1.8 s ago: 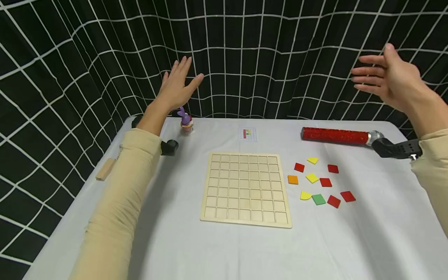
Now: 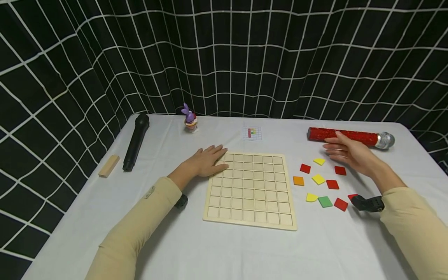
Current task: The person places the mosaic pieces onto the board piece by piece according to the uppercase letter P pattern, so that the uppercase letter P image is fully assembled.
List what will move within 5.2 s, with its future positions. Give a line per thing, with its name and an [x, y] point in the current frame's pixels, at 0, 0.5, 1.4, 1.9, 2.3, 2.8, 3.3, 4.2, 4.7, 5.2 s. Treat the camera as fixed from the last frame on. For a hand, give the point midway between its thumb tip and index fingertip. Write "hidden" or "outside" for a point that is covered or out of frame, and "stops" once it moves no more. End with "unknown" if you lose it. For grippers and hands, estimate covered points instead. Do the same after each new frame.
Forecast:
yellow rounded-corner mosaic tile: [319, 161] [319, 161] [320, 162] [324, 160] [322, 151] [316, 149] [310, 150] [296, 151] [280, 157] [271, 160]
right hand: [330, 137] [318, 147] [317, 157] [319, 156] [319, 152] [313, 150] [308, 150] [295, 152] [284, 156] [276, 158]

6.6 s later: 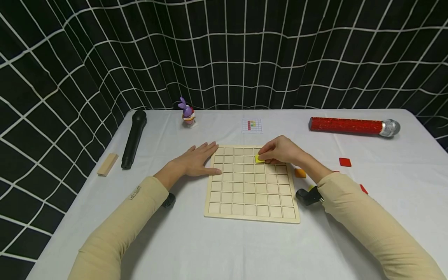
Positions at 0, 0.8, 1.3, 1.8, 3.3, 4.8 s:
orange square mosaic tile: [300, 173] [300, 173] [300, 173] [300, 173] [301, 173] [275, 156]
right hand: [266, 155] [268, 148] [282, 145] [292, 150] [298, 169] [280, 154]

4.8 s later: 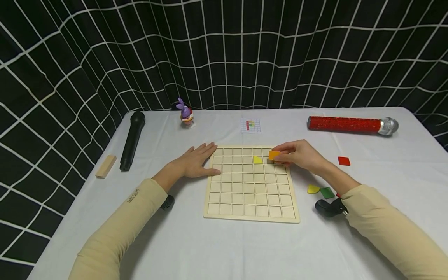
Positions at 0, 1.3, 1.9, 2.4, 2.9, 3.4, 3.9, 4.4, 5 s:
orange square mosaic tile: [274, 156] [253, 157] [249, 158] stops
right hand: [279, 154] [261, 155] [258, 153] [258, 151] [259, 150] [269, 146] [286, 147] [306, 146] [323, 147]

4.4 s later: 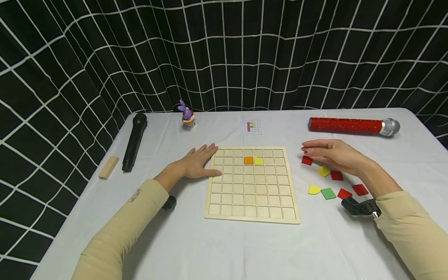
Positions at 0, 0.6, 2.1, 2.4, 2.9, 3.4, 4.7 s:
red square mosaic tile: [345, 162] [345, 162] [348, 161] [350, 161] [336, 149] [312, 149] [268, 156]
right hand: [306, 147] [323, 148] [342, 161] [344, 161] [333, 147] [314, 146] [275, 152]

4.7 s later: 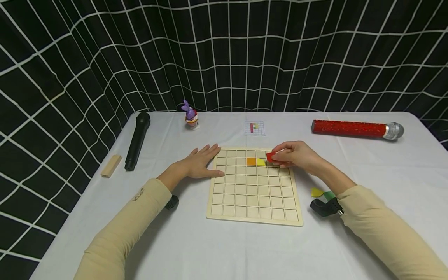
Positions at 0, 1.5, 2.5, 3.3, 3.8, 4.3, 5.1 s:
red square mosaic tile: [271, 157] [243, 161] stops
right hand: [278, 153] [251, 156] [253, 152] [281, 147] [296, 145] [307, 147] [308, 157]

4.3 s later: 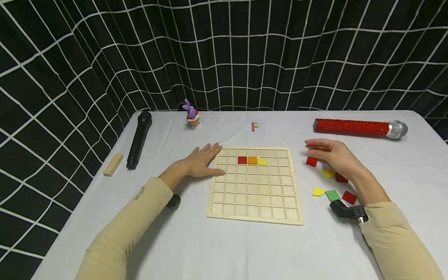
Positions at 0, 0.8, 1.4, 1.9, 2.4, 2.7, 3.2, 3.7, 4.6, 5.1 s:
red square mosaic tile: [311, 162] [310, 161] [312, 161] [310, 159] [310, 159] [311, 159] [311, 149] [306, 148] [282, 162] [268, 165]
right hand: [308, 146] [309, 156] [312, 159] [311, 159] [308, 158] [311, 159] [311, 149] [308, 145] [287, 158] [273, 162]

